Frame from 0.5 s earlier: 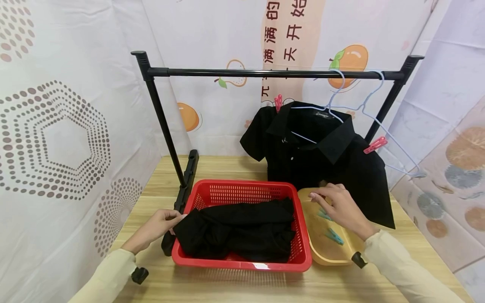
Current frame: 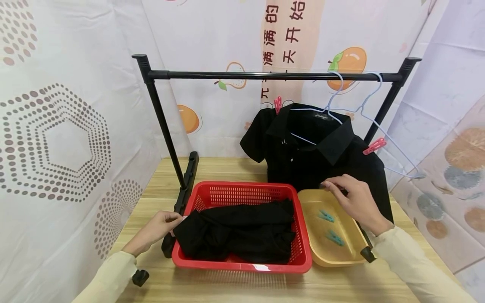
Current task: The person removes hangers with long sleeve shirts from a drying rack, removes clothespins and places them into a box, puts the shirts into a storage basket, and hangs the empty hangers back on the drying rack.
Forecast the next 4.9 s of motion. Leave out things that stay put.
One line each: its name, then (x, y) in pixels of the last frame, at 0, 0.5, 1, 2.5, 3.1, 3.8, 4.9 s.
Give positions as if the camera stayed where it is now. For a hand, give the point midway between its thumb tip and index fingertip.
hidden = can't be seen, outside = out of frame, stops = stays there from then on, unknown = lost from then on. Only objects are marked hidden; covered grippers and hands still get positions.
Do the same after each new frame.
black collared shirt: (318, 161) (318, 161) (318, 161) (314, 159) (314, 153) (303, 154) (259, 157)
light blue hanger: (327, 110) (327, 110) (327, 110) (322, 111) (325, 102) (306, 104) (255, 113)
pink clothespin: (374, 146) (374, 146) (374, 146) (368, 152) (380, 142) (365, 141) (318, 144)
pink clothespin: (278, 104) (278, 104) (278, 104) (277, 101) (274, 99) (258, 103) (203, 114)
right hand: (326, 187) (350, 171) (378, 160) (375, 170) (386, 160) (369, 154) (321, 159)

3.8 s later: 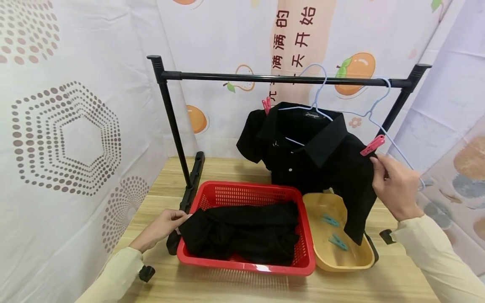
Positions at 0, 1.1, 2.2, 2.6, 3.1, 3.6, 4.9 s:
crumpled black shirt: (241, 232) (241, 233) (240, 242) (240, 251) hidden hidden hidden
black collared shirt: (309, 157) (266, 159) (255, 198) (251, 206) (250, 210) stops
light blue hanger: (314, 108) (263, 115) (257, 160) (252, 178) (250, 188) (250, 192) (250, 193)
pink clothespin: (373, 146) (325, 147) (319, 185) (312, 198) (306, 208) stops
pink clothespin: (267, 105) (212, 115) (201, 166) (198, 187) (198, 197) (200, 202) (200, 205)
left hand: (186, 224) (185, 224) (183, 224) (185, 222) (178, 227) (168, 201) (186, 220)
right hand: (376, 159) (328, 163) (323, 200) (317, 215) (310, 224) (308, 227) (307, 219)

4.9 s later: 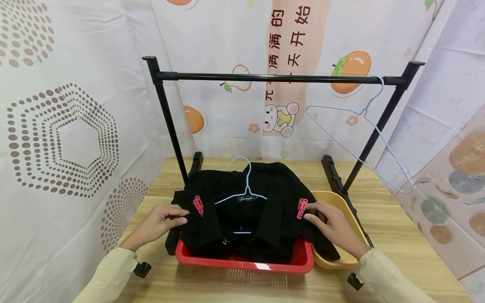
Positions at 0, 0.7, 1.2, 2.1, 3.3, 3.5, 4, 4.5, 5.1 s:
pink clothespin: (302, 208) (303, 202) (301, 204) (306, 199) (311, 197) (314, 197) (322, 198) (332, 201) (340, 203)
right hand: (304, 217) (304, 203) (303, 205) (311, 197) (315, 194) (318, 194) (324, 196) (333, 199) (336, 204)

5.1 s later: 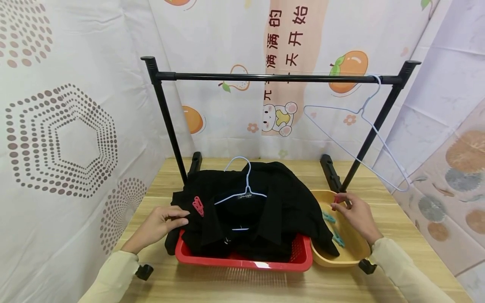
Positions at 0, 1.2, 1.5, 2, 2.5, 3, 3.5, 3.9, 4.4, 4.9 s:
pink clothespin: (338, 201) (328, 210) stops
right hand: (334, 202) (333, 208) (332, 204) (325, 198) (314, 197) (297, 200) (280, 201) (267, 202) (253, 203) (232, 203)

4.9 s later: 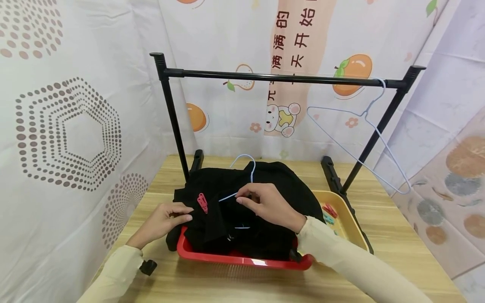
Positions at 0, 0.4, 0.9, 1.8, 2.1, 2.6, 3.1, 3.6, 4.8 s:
black collared shirt: (249, 214) (246, 218) (244, 219) (258, 202) (258, 202) (258, 203) (257, 204) (259, 204) (244, 218)
pink clothespin: (202, 202) (202, 202) (202, 202) (201, 201) (201, 201) (199, 203) (201, 205) (205, 200) (226, 200)
right hand: (236, 201) (222, 201) (210, 198) (192, 205) (193, 208) (193, 209) (192, 204) (197, 198) (221, 199)

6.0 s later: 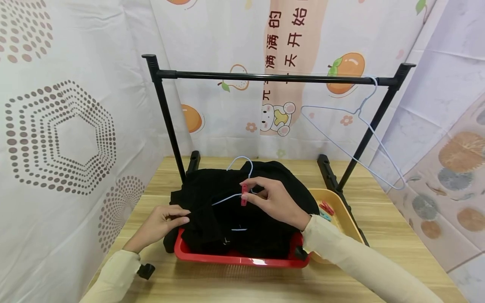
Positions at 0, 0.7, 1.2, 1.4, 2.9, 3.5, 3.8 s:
pink clothespin: (245, 194) (263, 193) (279, 193) (285, 196) (316, 203) (322, 209) (324, 212)
right hand: (241, 193) (260, 190) (277, 189) (283, 191) (312, 201) (318, 212) (319, 217)

